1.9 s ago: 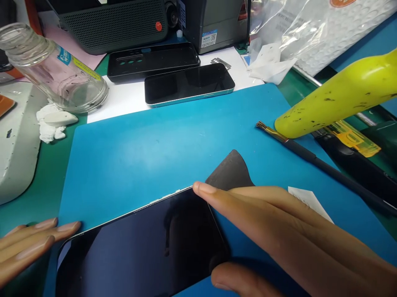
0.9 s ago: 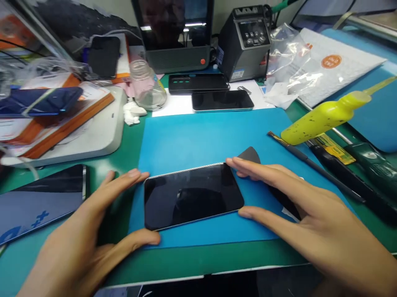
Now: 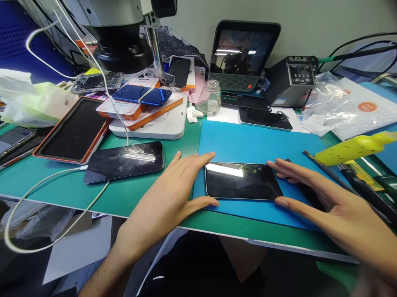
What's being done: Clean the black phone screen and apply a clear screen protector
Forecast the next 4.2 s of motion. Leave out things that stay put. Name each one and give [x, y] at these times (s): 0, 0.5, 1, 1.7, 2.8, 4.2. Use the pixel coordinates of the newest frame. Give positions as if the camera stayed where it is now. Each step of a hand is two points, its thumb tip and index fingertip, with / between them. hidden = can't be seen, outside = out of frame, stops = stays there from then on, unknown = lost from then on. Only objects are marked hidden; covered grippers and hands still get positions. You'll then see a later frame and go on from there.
clear screen protector: [242, 181] [246, 187] [255, 189] [261, 191] [255, 186] [247, 186]
left hand: [216, 200]/[217, 154] [215, 204]/[222, 180] [211, 207]/[238, 187] [220, 209]/[260, 197] [220, 198]/[231, 181] [214, 205]/[213, 156]
right hand: [275, 193]/[274, 162] [279, 198]/[275, 166] [282, 206]/[281, 167] [283, 205]/[281, 169] [283, 200]/[277, 164] [282, 198]/[280, 163]

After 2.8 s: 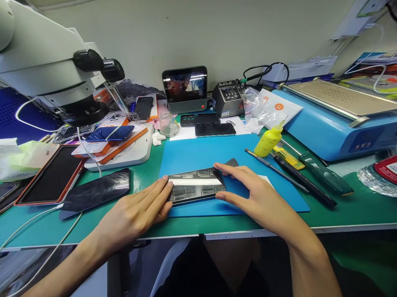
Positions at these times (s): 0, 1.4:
left hand: [168, 201]/[174, 185] [170, 209]/[163, 168]

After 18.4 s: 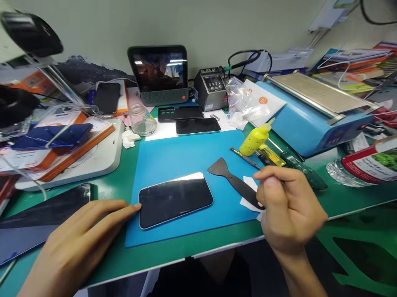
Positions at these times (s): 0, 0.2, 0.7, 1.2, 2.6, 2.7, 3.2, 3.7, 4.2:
right hand: [262, 175]/[248, 173] [235, 199]/[223, 190] [131, 240]/[135, 211] [120, 251]/[129, 215] [123, 244]/[134, 213] [124, 243]/[135, 212] [124, 239]/[135, 207] [124, 239]/[134, 206] [122, 242]/[134, 212]

